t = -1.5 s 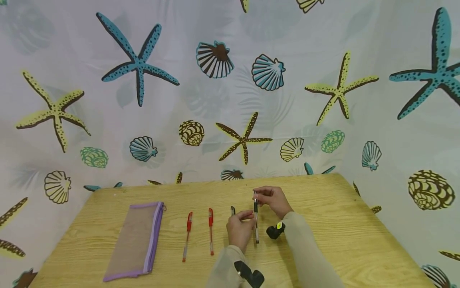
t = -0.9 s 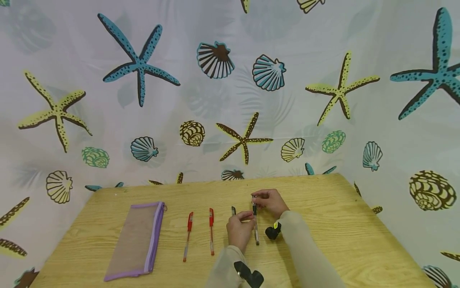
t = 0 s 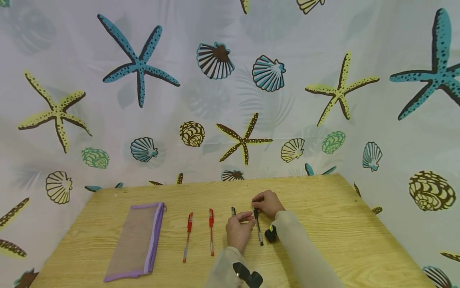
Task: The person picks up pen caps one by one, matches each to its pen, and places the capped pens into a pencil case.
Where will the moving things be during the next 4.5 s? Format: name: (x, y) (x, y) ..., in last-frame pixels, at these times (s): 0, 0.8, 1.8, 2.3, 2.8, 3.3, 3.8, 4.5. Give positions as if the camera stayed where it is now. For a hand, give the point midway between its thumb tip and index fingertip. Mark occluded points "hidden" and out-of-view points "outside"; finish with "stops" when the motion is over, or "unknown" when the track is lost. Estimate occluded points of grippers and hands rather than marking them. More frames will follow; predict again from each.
left hand: (254, 213) (253, 212) (251, 212) (245, 209) (230, 204) (206, 201) (188, 204) (165, 212)
right hand: (252, 200) (252, 200) (255, 200) (256, 199) (256, 195) (253, 191) (240, 192) (222, 197)

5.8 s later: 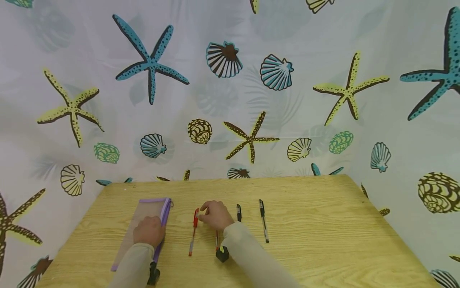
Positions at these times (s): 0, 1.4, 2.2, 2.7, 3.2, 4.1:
red gel pen: (193, 233) (194, 232) (197, 232) (192, 231) (190, 232) (180, 232)
left hand: (165, 224) (162, 221) (160, 218) (159, 217) (160, 216) (162, 214)
right hand: (203, 210) (199, 221) (198, 221) (192, 216) (190, 218) (183, 219)

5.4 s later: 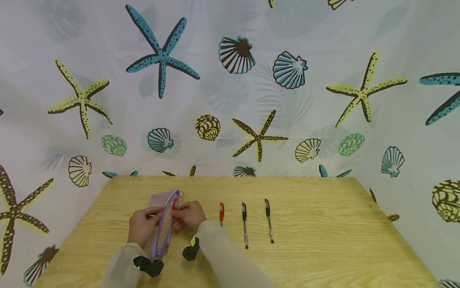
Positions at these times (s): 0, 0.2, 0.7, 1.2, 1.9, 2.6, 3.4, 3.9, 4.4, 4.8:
right hand: (175, 210) (174, 209) (175, 205) (177, 205) (185, 203) (193, 200) (213, 197) (219, 200) (222, 203) (223, 206)

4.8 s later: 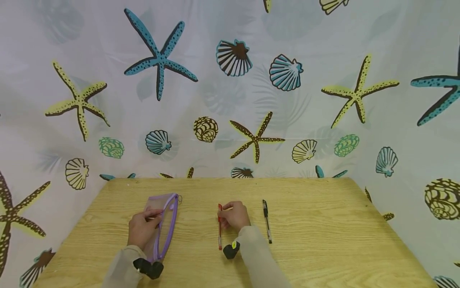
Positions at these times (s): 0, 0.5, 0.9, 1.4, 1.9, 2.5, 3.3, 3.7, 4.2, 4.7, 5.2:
red gel pen: (220, 226) (220, 226) (219, 225) (219, 225) (220, 225) (222, 221) (220, 218) (216, 220) (213, 221) (206, 222) (197, 224)
right hand: (222, 208) (220, 213) (219, 216) (219, 217) (219, 216) (219, 212) (217, 209) (214, 210) (211, 210) (203, 211) (195, 214)

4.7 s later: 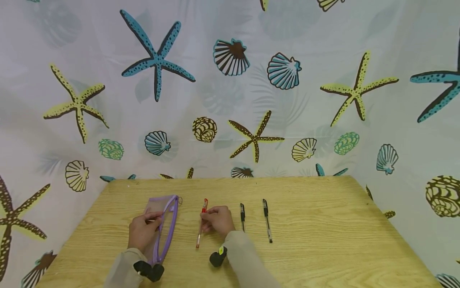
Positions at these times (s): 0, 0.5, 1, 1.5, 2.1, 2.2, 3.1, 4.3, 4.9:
red gel pen: (201, 224) (193, 226) (185, 229) (178, 229) (171, 227) (171, 227) hidden hidden hidden
right hand: (204, 212) (195, 215) (188, 217) (182, 216) (175, 215) (175, 215) (174, 213) (185, 210) (197, 209)

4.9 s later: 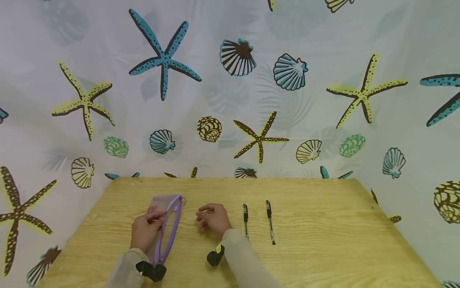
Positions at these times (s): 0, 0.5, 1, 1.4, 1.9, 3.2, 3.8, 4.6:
right hand: (200, 208) (213, 205) (229, 202) (239, 203) (245, 207) (246, 214) (246, 213) (246, 207)

